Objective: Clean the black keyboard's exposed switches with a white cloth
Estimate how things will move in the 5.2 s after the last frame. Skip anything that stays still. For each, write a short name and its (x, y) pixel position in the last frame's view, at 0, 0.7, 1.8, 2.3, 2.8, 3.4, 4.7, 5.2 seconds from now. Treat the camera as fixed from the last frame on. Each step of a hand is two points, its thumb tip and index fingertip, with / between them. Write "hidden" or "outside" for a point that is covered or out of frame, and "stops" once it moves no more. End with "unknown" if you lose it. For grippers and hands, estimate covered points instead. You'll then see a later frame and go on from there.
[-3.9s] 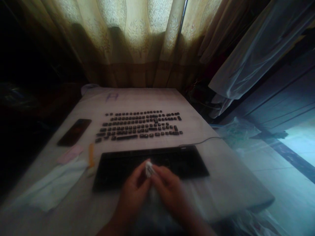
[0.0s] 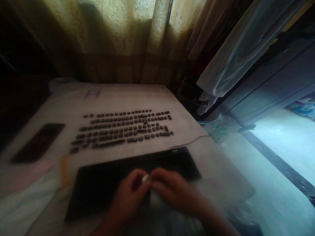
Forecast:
white cleaning cloth: (146, 180) (125, 211) (123, 217) (135, 200) (138, 208) (142, 189) (147, 203) (141, 198)
left hand: (151, 180)/(148, 181) (119, 185)/(119, 191) (105, 211)/(107, 183) (83, 223)/(98, 215) (133, 201)/(131, 197) (140, 185)/(142, 180) (144, 202)/(144, 193) (131, 191)/(132, 191)
right hand: (153, 185)/(148, 187) (151, 180)/(151, 189) (131, 204)/(131, 211) (146, 175)/(149, 180) (144, 190)/(145, 194) (147, 190)/(140, 171) (145, 190)/(150, 196) (152, 186)/(151, 190)

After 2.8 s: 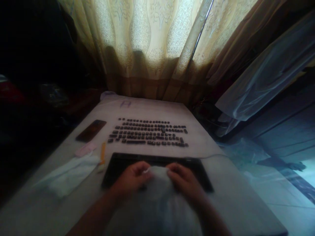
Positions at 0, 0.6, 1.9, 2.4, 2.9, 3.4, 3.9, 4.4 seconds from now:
white cleaning cloth: (158, 182) (160, 174) (163, 186) (159, 181) (161, 179) (160, 181) (160, 179) (161, 176)
left hand: (157, 174)/(153, 176) (160, 169)/(161, 169) (161, 184)/(161, 180) (153, 171)/(152, 175) (157, 175)/(156, 179) (158, 173)/(156, 178) (157, 174)/(156, 179) (161, 173)/(157, 171)
right hand: (164, 170)/(163, 177) (165, 175)/(160, 162) (163, 175)/(166, 182) (168, 175)/(167, 179) (162, 180)/(160, 173) (165, 179)/(159, 169) (163, 179)/(159, 177) (162, 173)/(159, 179)

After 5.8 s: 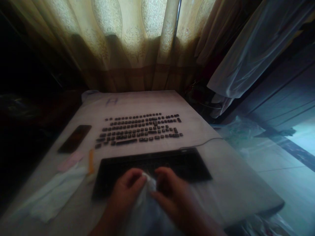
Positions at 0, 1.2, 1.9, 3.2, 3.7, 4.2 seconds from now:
white cleaning cloth: (149, 186) (150, 182) (155, 188) (160, 177) (166, 155) (165, 155)
left hand: (145, 176)/(144, 178) (148, 183)/(148, 181) (159, 189)/(155, 188) (161, 170)/(161, 174) (148, 175)/(153, 175) unknown
right hand: (154, 195)/(152, 178) (155, 189)/(152, 188) (157, 196)/(150, 189) (163, 176)/(158, 174) (172, 159)/(168, 157) (171, 160)/(167, 159)

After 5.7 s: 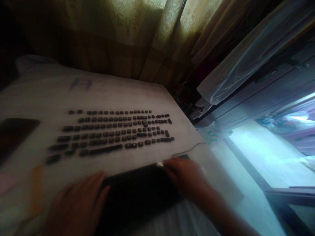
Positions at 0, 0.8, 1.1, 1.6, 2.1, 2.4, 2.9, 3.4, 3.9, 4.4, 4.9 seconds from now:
white cleaning cloth: (160, 165) (154, 171) (152, 170) (152, 170) (154, 167) (150, 170) (146, 171) (147, 170) (148, 171) (149, 171) (145, 190)
left hand: (104, 190)/(105, 177) (102, 190)/(107, 183) (102, 188)/(108, 184) (103, 188)/(107, 184) (103, 187)/(107, 184) (102, 188)/(107, 183) (102, 187)/(107, 184) (102, 187)/(107, 184) (102, 187)/(107, 184) (103, 187)/(108, 184) (109, 189)/(114, 181)
right hand: (167, 168)/(164, 171) (163, 175)/(157, 177) (163, 174)/(157, 178) (162, 173)/(159, 177) (161, 171)/(158, 175) (158, 173)/(155, 177) (155, 175)/(152, 182) (156, 173)/(153, 179) (155, 174)/(152, 180) (157, 175)/(154, 179) (148, 190)/(141, 191)

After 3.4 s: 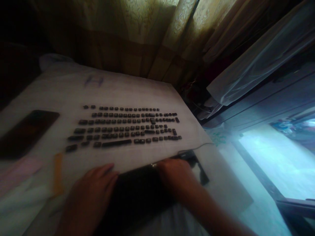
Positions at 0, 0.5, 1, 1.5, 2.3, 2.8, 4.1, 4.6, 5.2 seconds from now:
white cleaning cloth: (155, 165) (155, 166) (156, 166) (154, 183) (136, 203) (132, 199) outside outside outside
black keyboard: (143, 191) (143, 192) (144, 192) (143, 192) (150, 191) stops
white plastic packet: (21, 206) (21, 206) (21, 206) (21, 206) (21, 206) (21, 206) outside outside (14, 200)
left hand: (113, 177)/(117, 175) (113, 176)/(117, 175) (114, 177)/(117, 175) (120, 179)/(124, 172) (134, 186)/(134, 193) (123, 184)/(127, 188) outside outside outside
right hand: (163, 169)/(160, 174) (162, 169)/(159, 174) (164, 170)/(161, 174) (157, 183)/(150, 183) (136, 196)/(131, 197) (143, 186)/(135, 189) unknown

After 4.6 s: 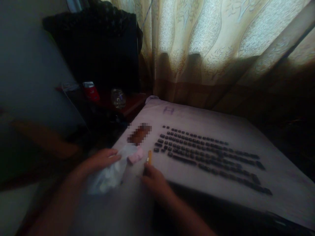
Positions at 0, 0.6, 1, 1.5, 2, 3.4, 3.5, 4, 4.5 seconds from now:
white cleaning cloth: (104, 178) (118, 179) (116, 178) (139, 214) (146, 208) (222, 204) (234, 209) outside outside
black keyboard: (219, 220) (219, 220) (223, 227) (228, 232) (228, 208) (226, 218) stops
white plastic packet: (121, 161) (132, 163) (130, 164) (128, 160) stops
left hand: (122, 156)/(118, 162) (131, 163)/(128, 160) (129, 161)/(125, 156) (157, 206)/(158, 203) (170, 182)/(172, 175) (229, 190)/(216, 177) (242, 194)/(226, 180) (273, 221)/(248, 208) (292, 234)/(266, 226)
right hand: (141, 178)/(137, 164) (155, 183)/(149, 171) (197, 201)/(190, 184) outside/(193, 194) (228, 232)/(209, 178) (222, 212)/(213, 189) (233, 212)/(223, 195) (279, 230)/(273, 228) (284, 235)/(277, 235)

